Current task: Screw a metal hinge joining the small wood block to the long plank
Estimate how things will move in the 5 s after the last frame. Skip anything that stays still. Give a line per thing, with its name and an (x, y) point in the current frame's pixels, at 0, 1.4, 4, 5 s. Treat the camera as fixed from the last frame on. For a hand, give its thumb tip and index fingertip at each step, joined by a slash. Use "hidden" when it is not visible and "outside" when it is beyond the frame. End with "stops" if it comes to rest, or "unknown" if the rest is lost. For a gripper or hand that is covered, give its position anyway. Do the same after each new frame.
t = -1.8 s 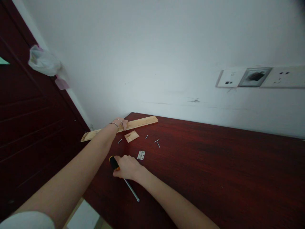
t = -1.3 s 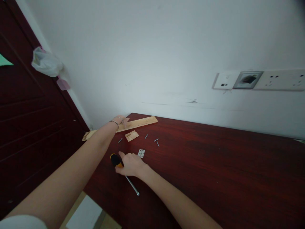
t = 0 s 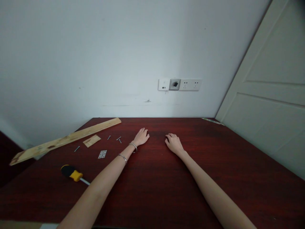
long wooden plank: (76, 135) (76, 135) (93, 122) (166, 146)
left hand: (149, 134)/(147, 130) (149, 135)/(148, 131) (39, 135)/(53, 125) (153, 121)/(157, 121)
right hand: (167, 139)/(166, 136) (167, 140)/(166, 137) (118, 127)/(116, 119) unknown

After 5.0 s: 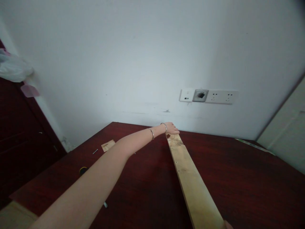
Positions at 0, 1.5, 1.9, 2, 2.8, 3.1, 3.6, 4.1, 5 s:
long wooden plank: (187, 169) (186, 176) (185, 174) (185, 175) (182, 174) (181, 174) (180, 155) stops
left hand: (171, 133)/(175, 135) (179, 137)/(184, 137) (180, 137)/(185, 139) (180, 136)/(185, 140) (177, 137)/(181, 139) (176, 137)/(181, 139) (155, 127)/(163, 123) (110, 139)/(113, 133) (105, 154)/(105, 143)

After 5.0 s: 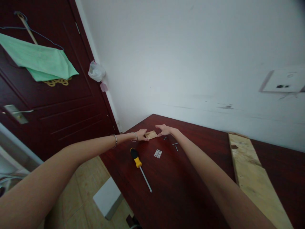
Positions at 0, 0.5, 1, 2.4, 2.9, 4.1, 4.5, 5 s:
long wooden plank: (251, 174) (251, 174) (251, 174) (251, 174) (256, 209) (261, 212) (263, 213) (265, 214)
small wood block: (151, 135) (151, 136) (151, 134) (214, 164) (219, 168) (221, 169) stops
left hand: (148, 141)/(148, 131) (148, 141)/(149, 131) (147, 140)/(149, 130) (200, 168)/(209, 159) (203, 169)/(212, 161) (207, 172)/(214, 159) (206, 172)/(214, 160) (209, 168)/(214, 152)
right hand: (159, 137)/(155, 126) (157, 139)/(152, 129) (156, 139)/(153, 129) (242, 163)/(246, 146) (255, 187)/(250, 160) stops

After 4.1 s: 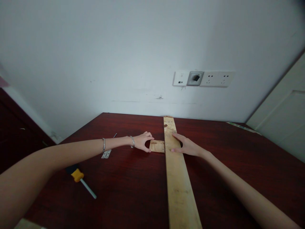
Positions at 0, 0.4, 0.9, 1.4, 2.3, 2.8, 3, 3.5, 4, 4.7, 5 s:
long wooden plank: (176, 163) (176, 163) (176, 163) (173, 152) stops
metal hinge: (106, 154) (106, 154) (106, 154) (106, 154) (106, 156) (110, 147) (121, 137) (159, 115) (166, 107) (163, 109) (160, 108)
left hand: (150, 153)/(155, 141) (150, 153)/(155, 142) (150, 149)/(154, 136) (112, 142)/(115, 140) (79, 150)/(86, 150) (88, 146)/(94, 145) (108, 131)/(112, 130) (146, 86)/(149, 86) (165, 101)/(168, 104) (163, 107)/(162, 107) (160, 106)/(159, 106)
right hand: (172, 151)/(172, 134) (172, 150)/(172, 134) (172, 150)/(171, 133) (134, 151)/(132, 139) (103, 160)/(104, 146) (107, 154)/(105, 138) (120, 141)/(120, 121) (158, 125)/(170, 95) (165, 115)/(178, 90) (165, 116)/(170, 94) (164, 110)/(164, 99)

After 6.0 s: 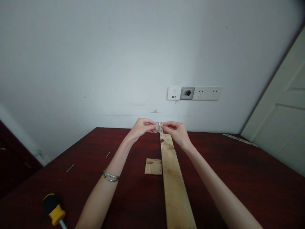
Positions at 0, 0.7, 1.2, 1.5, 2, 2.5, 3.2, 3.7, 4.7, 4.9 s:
left hand: (158, 127)/(157, 127) (158, 128)/(158, 128) (159, 126)/(160, 127) (167, 125)/(166, 129) (162, 124)/(162, 130) (159, 127)/(159, 131) (157, 130)/(157, 129) (159, 127)/(158, 129) (161, 126)/(158, 127) (161, 125)/(158, 126)
right hand: (161, 127)/(161, 126) (158, 130)/(159, 130) (163, 127)/(162, 127) (165, 127)/(165, 128) (168, 122)/(165, 121) (160, 129)/(160, 130) (161, 128)/(161, 129) (160, 127)/(162, 128) (158, 130)/(159, 129) (158, 129)/(158, 128)

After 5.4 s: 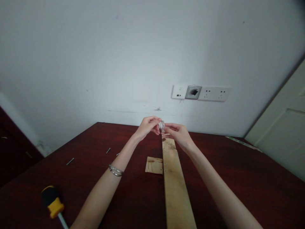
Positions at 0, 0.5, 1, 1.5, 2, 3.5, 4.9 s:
left hand: (162, 120)/(162, 123) (164, 124)/(164, 122) (164, 124)/(161, 124) (164, 123)/(162, 125) (166, 125)/(163, 126) (166, 131)/(169, 121) (164, 127)/(164, 127)

